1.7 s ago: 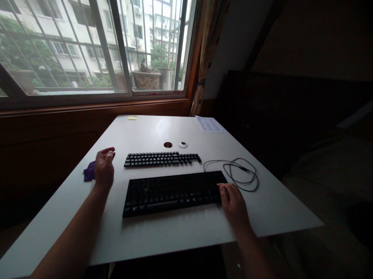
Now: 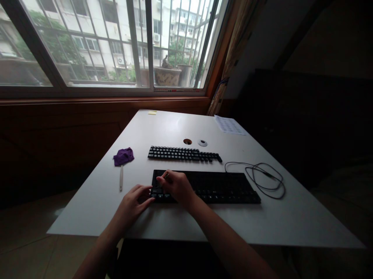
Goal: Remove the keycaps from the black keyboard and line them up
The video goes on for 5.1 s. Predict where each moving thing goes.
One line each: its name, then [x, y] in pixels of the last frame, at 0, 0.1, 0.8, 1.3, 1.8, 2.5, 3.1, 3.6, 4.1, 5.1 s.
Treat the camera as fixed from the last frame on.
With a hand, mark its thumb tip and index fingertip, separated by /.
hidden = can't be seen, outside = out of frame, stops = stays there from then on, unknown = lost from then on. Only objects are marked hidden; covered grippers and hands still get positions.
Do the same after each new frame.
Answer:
wire keycap puller: [163, 179] [162, 179] [158, 183] [153, 181] [163, 180] [167, 174] [169, 172] [171, 169] [170, 172] [185, 161]
wide black keycap: hidden hidden hidden hidden [155, 191] [155, 187] [155, 184] [155, 177] [152, 181] [151, 164]
left hand: [153, 199]/[155, 190] [153, 199]/[155, 189] [153, 193]/[155, 191] [152, 194]/[153, 193] [154, 195]/[156, 190] [155, 191]/[155, 185] [159, 189]/[155, 185] [159, 181]/[154, 177] [165, 185]/[159, 173] [152, 165]/[150, 163]
right hand: [159, 179]/[163, 184] [157, 180]/[161, 184] [155, 185]/[159, 184] [147, 188]/[154, 187] [158, 182]/[160, 186] [161, 175]/[163, 180] [163, 174]/[162, 176] [171, 167]/[166, 170] [169, 170]/[167, 172] [182, 157]/[179, 162]

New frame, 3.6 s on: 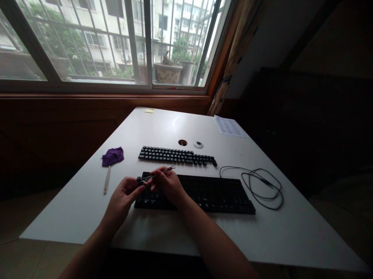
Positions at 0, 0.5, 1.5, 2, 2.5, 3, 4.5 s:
wire keycap puller: [157, 174] [156, 176] [174, 164] [171, 172] [147, 167] [146, 168] [144, 167]
wide black keycap: [140, 181] [137, 186] [140, 165] stops
left hand: [144, 186]/[139, 181] [150, 190]/[146, 176] [140, 167]/[139, 164] [139, 166]/[137, 163] stops
right hand: [156, 171]/[153, 174] [154, 174]/[153, 176] [170, 161]/[168, 165] [164, 168]/[164, 172] [150, 166]/[146, 163] [146, 165]/[145, 163] [146, 166]/[143, 164]

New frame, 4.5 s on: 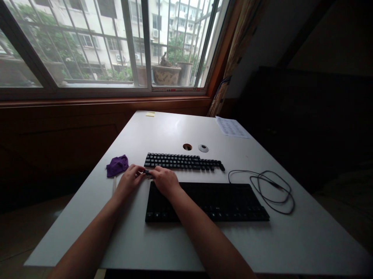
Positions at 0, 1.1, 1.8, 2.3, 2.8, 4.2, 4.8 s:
right hand: [154, 176]/[150, 174] [146, 186]/[145, 173] [147, 185]/[145, 173] [148, 184]/[146, 174] [151, 182]/[149, 172] stops

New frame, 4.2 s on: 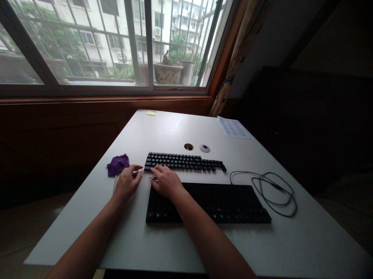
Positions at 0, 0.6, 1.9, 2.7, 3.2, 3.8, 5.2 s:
wire keycap puller: [154, 180] [154, 180] [154, 179] [154, 179] [162, 169] [175, 193] [175, 193]
left hand: [141, 173]/[142, 168] [143, 173]/[144, 167] [142, 173]/[143, 169] [142, 173]/[143, 169] [140, 172]/[141, 170] [150, 190]/[153, 190] [153, 196]/[154, 196]
right hand: [152, 181]/[151, 170] [152, 181]/[151, 170] [152, 181]/[151, 170] [152, 180]/[151, 171] [160, 167]/[158, 167] [168, 193]/[172, 203] [170, 190]/[173, 203]

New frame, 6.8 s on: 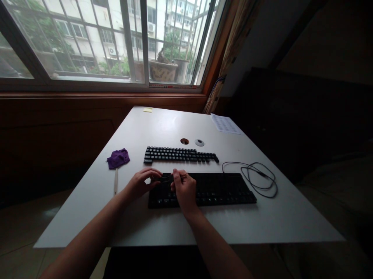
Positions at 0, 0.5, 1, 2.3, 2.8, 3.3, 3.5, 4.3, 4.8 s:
wire keycap puller: [171, 177] [172, 175] [171, 173] [163, 171] [161, 168] [163, 168] [162, 170] stops
small black keycap: [157, 179] [157, 177] [154, 175] [156, 168] [158, 165] [157, 165] [157, 165] [155, 163] [155, 163]
left hand: [159, 182]/[160, 179] [157, 179]/[159, 176] [155, 177]/[157, 174] [153, 172]/[155, 167] [146, 168]/[149, 165] stops
right hand: [175, 171]/[172, 178] [176, 168]/[172, 175] [171, 167]/[169, 175] [160, 171]/[157, 167] [159, 167]/[159, 165] [161, 166]/[159, 163] [161, 167]/[157, 164] [158, 167]/[155, 161] unknown

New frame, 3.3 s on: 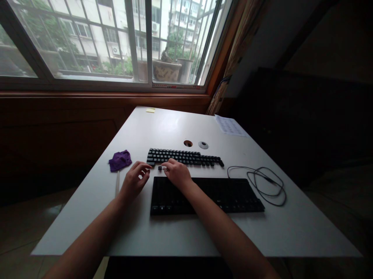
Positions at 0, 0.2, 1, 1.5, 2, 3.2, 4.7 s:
wire keycap puller: [166, 171] [165, 174] [163, 174] [163, 174] [163, 174] [169, 170] [175, 190]
left hand: [149, 172]/[152, 170] [149, 172]/[152, 170] [148, 172]/[151, 171] [148, 172]/[151, 171] [148, 172]/[151, 170] [148, 171]/[151, 170] [155, 186]/[157, 188]

